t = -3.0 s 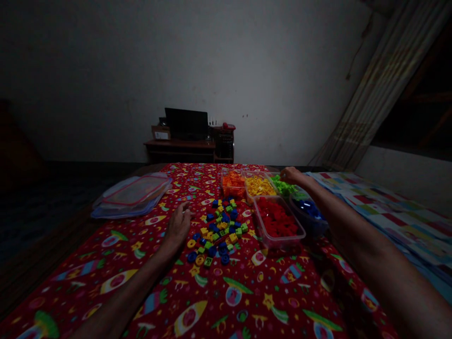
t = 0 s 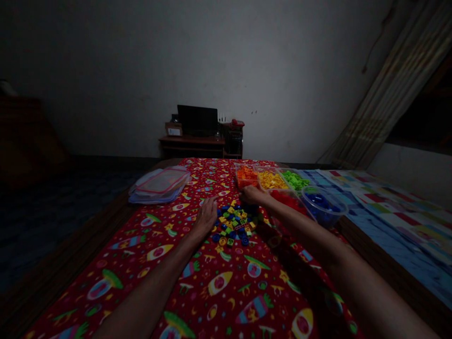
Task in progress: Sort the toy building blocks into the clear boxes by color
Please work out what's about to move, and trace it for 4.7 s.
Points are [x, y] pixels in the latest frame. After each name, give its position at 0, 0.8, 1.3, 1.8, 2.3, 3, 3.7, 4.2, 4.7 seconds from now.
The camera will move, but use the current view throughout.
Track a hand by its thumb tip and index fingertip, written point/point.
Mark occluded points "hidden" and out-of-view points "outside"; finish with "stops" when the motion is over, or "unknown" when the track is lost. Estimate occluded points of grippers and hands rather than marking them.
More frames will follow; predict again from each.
handful of blue building blocks: hidden hidden hidden [223, 205] [216, 217] [228, 207] [303, 173] hidden hidden
left hand: [216, 202]/[219, 198] [225, 206]/[229, 202] [228, 212]/[231, 209] [226, 210]/[224, 211] [218, 219]/[217, 216] [226, 214]/[228, 211] [229, 208]/[230, 205] [227, 216]/[233, 211] [224, 213]/[229, 206]

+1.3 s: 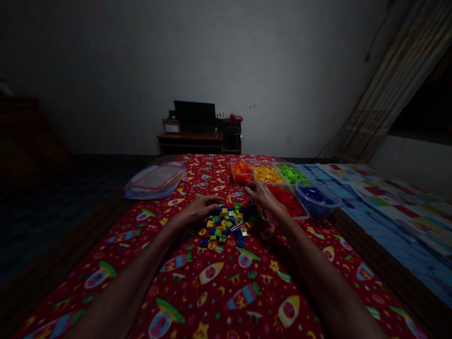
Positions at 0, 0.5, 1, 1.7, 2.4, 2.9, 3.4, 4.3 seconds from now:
handful of blue building blocks: hidden [216, 200] [209, 212] [220, 201] [295, 166] hidden hidden hidden
left hand: [220, 206]/[224, 203] [218, 204]/[217, 206] [211, 213]/[211, 211] [218, 208]/[220, 205] [221, 202]/[223, 200] [220, 210]/[227, 205] [218, 208]/[223, 200] [225, 210]/[229, 210]
right hand: [246, 189]/[245, 196] [231, 190]/[231, 197] [230, 199]/[228, 203] [224, 201]/[225, 205] [287, 168]/[288, 172] [291, 171]/[288, 170] unknown

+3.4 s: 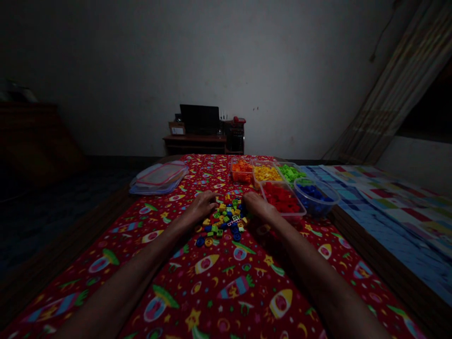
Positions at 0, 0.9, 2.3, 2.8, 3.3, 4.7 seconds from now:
handful of blue building blocks: hidden [236, 199] [236, 189] [235, 193] [233, 197] hidden
left hand: [216, 204]/[222, 197] [223, 206]/[228, 206] [225, 204]/[225, 204] [225, 191]/[223, 194] [228, 185]/[226, 185] [218, 198]/[217, 197]

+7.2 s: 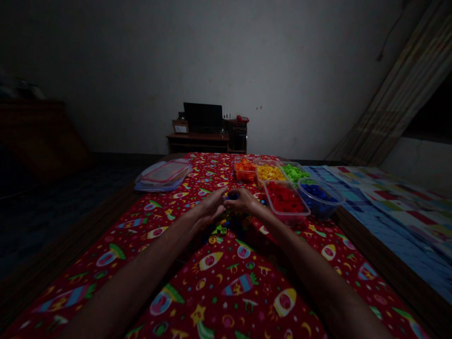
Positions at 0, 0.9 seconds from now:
left hand: [233, 185]/[242, 196] [241, 202]/[245, 199]
right hand: [226, 201]/[226, 199] [310, 176]/[312, 172]

